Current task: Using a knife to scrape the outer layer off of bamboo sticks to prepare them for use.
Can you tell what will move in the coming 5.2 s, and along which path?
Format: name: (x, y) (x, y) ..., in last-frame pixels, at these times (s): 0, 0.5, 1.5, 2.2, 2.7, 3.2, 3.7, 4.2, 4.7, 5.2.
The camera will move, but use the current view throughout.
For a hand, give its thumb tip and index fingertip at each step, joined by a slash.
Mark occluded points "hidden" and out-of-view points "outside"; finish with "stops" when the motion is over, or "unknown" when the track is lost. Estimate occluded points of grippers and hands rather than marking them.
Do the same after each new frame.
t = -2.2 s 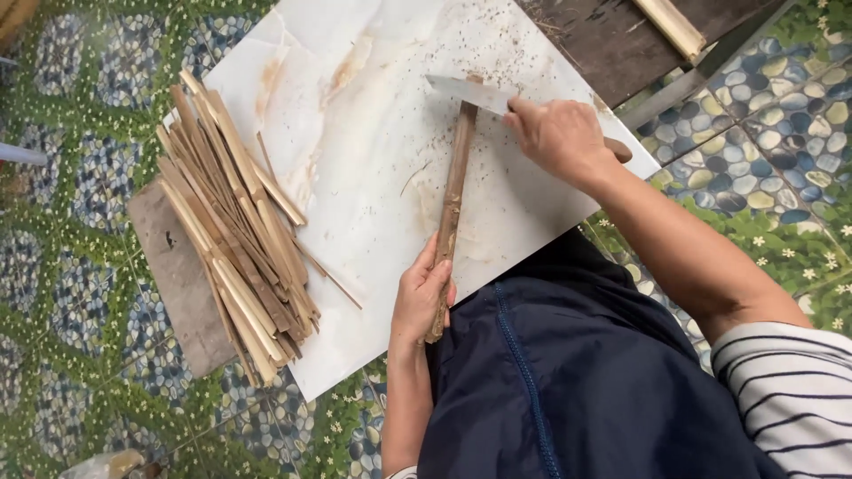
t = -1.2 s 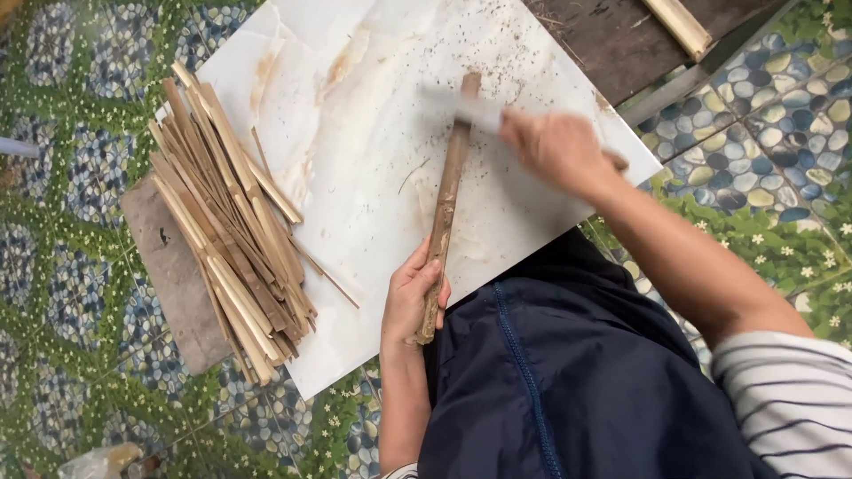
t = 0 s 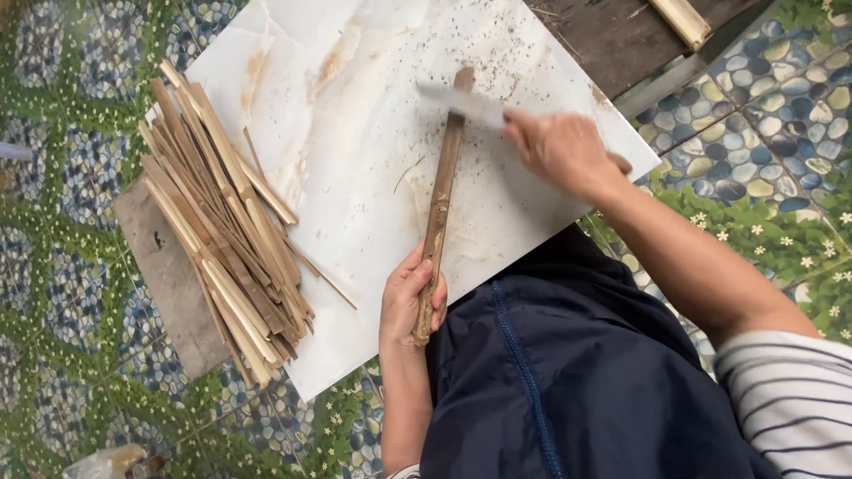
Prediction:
knife with wooden handle: (514, 121) (515, 131) (489, 152) (505, 109) (490, 134) (494, 112) (505, 87) (499, 154) (499, 173) (491, 162)
right hand: (513, 129)/(511, 121) (510, 140)/(506, 126) (480, 162)/(475, 149) (500, 115)/(498, 108) (476, 134)/(499, 152) (488, 112)/(503, 123) (497, 93)/(511, 109) (495, 162)/(487, 146) (496, 186)/(484, 167) (486, 171)/(477, 156)

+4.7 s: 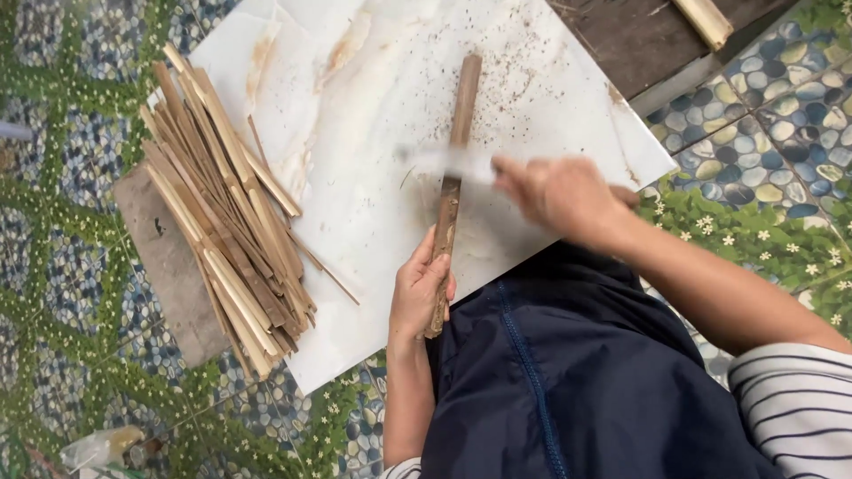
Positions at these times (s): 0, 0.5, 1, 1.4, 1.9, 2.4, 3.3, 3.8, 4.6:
knife with wooden handle: (510, 173) (502, 161) (513, 111) (511, 106) (495, 149) (495, 138) (506, 87) (500, 111) (499, 122)
right hand: (506, 186)/(494, 165) (496, 170)/(487, 154) (505, 117)/(506, 110) (503, 114)/(504, 106) (485, 158)/(482, 142) (491, 147)/(486, 133) (494, 87)/(516, 107) (493, 118)/(494, 109) (494, 128)/(494, 115)

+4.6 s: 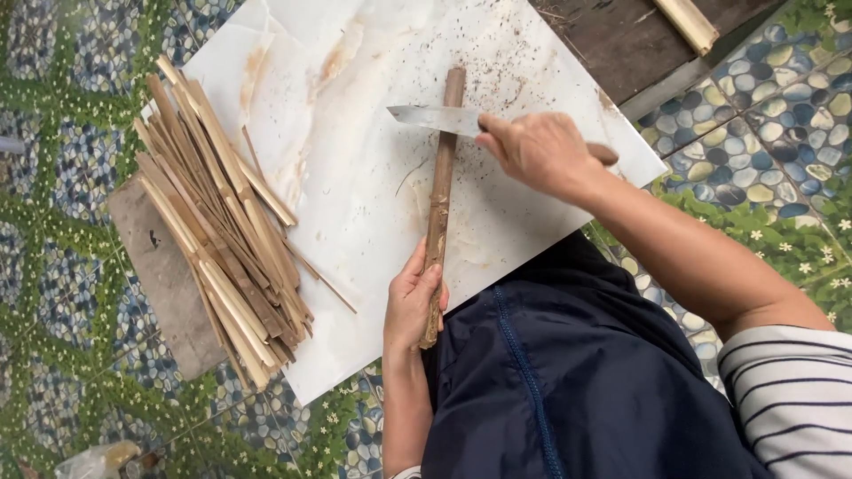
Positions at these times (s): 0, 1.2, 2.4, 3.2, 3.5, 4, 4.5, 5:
brown bamboo stick: (439, 208) (444, 199) (437, 196) (433, 201) (432, 198) (433, 200) (429, 200) (431, 175)
knife with wooden handle: (494, 128) (504, 187) (494, 146) (492, 135) (492, 169) (492, 136) (485, 173) (486, 149)
left hand: (437, 265)/(431, 233) (440, 260)/(432, 231) (437, 257)/(427, 230) (432, 256)/(427, 227) (430, 255)/(426, 226) (430, 256)/(428, 227) (426, 254)/(424, 226) (430, 231)/(424, 203)
right hand: (489, 134)/(489, 122) (494, 200)/(488, 178) (488, 158)/(484, 145) (486, 141)/(482, 128) (486, 179)/(481, 163) (486, 144)/(485, 132) (479, 186)/(471, 167) (483, 155)/(477, 143)

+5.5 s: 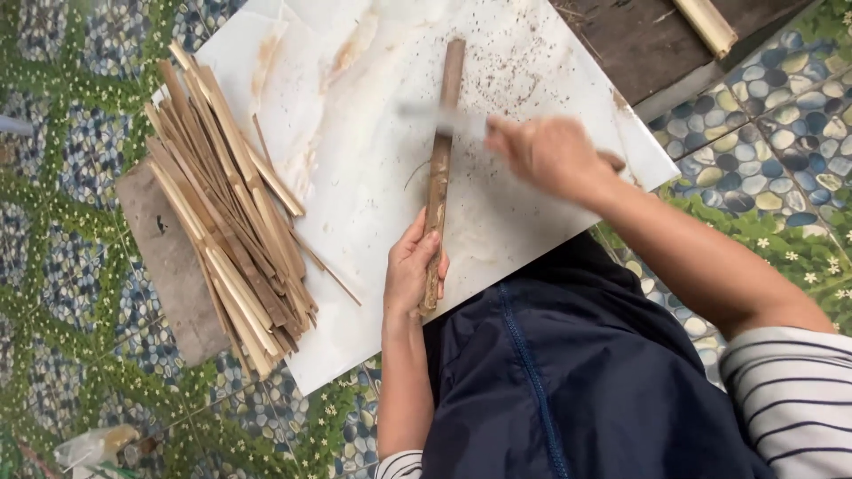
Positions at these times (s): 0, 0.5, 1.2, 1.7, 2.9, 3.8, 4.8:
brown bamboo stick: (439, 177) (442, 183) (447, 184) (446, 184) (436, 200) (378, 206) (405, 215)
knife with wooden handle: (503, 132) (495, 165) (494, 164) (496, 127) (508, 107) (516, 179) (478, 207)
left hand: (436, 233)/(431, 204) (440, 241)/(433, 212) (443, 244)/(436, 215) (442, 244)/(435, 216) (431, 258)/(430, 228) (429, 217)/(396, 190) (338, 285)/(354, 277)
right hand: (499, 137)/(492, 122) (489, 171)/(482, 152) (485, 175)/(486, 161) (491, 134)/(489, 123) (503, 111)/(505, 109) (506, 228)/(500, 206) (485, 216)/(471, 196)

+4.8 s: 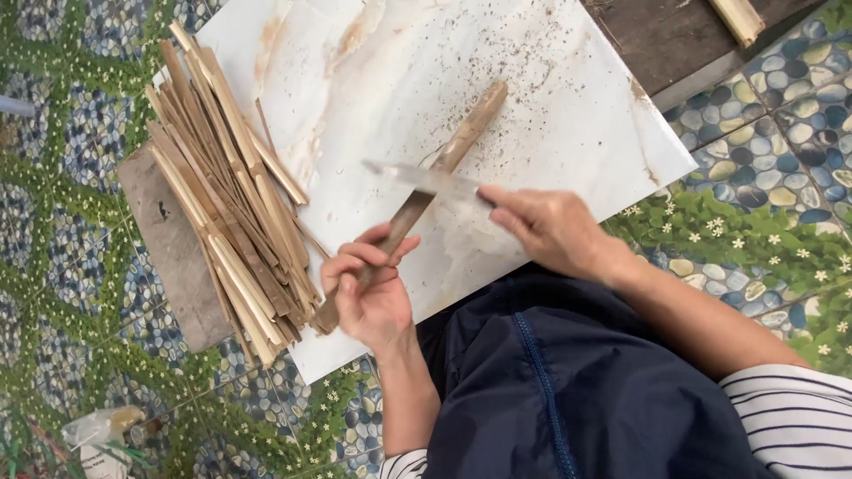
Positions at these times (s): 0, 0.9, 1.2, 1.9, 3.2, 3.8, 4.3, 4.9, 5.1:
brown bamboo stick: (413, 208) (428, 217) (426, 211) (431, 207) stops
knife with wooden handle: (487, 200) (508, 163) (490, 196) (491, 198) (501, 170) (526, 118) (501, 144) (501, 145) (513, 115)
left hand: (343, 278)/(360, 270) (360, 277)/(389, 295) (359, 268)/(386, 286) (367, 269)/(395, 285) (383, 273)/(408, 292) (370, 273)/(397, 289) stops
right hand: (495, 209)/(480, 188) (515, 179)/(512, 170) (497, 212)/(483, 188) (495, 218)/(480, 192) (502, 185)/(491, 162) (527, 128)/(520, 115) (501, 158)/(495, 135) (500, 155)/(493, 137) (513, 123)/(509, 108)

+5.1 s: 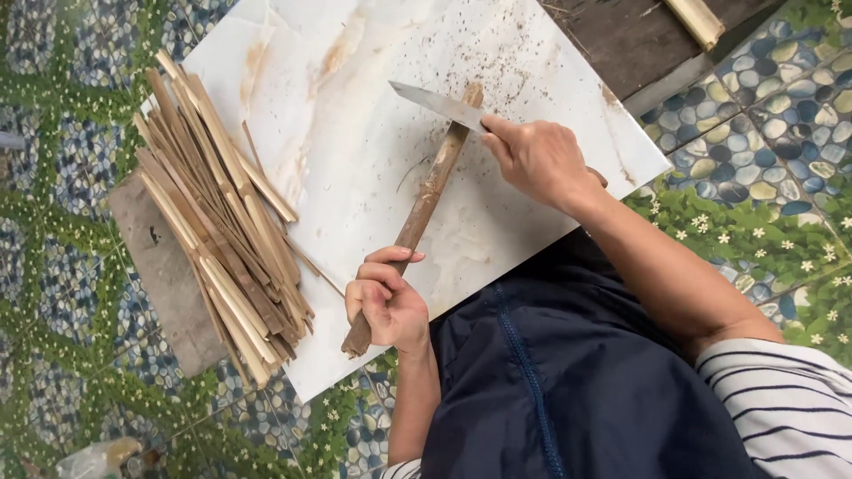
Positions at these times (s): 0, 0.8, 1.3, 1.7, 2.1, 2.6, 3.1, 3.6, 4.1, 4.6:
brown bamboo stick: (419, 220) (412, 220) (409, 216) (409, 215) (414, 218) (417, 216) (424, 197) (431, 196) (428, 180) (429, 181)
knife with wooden handle: (493, 126) (493, 147) (486, 197) (488, 201) (494, 181) (486, 190) (468, 230) (494, 158) (471, 217) (471, 223)
left hand: (362, 286)/(388, 303) (350, 286)/(378, 299) (344, 285)/(371, 298) (342, 284)/(367, 298) (349, 285)/(379, 298) (356, 287)/(385, 297) (375, 269)/(397, 285) (389, 272)/(412, 283) (400, 257)/(416, 268) (404, 259)/(422, 268)
right hand: (492, 134)/(488, 119) (496, 158)/(488, 139) (486, 214)/(473, 186) (491, 219)/(476, 192) (504, 199)/(488, 171) (484, 205)/(473, 183) (469, 243)/(451, 222) (499, 178)/(486, 153) (469, 231)/(456, 206) (482, 237)/(459, 216)

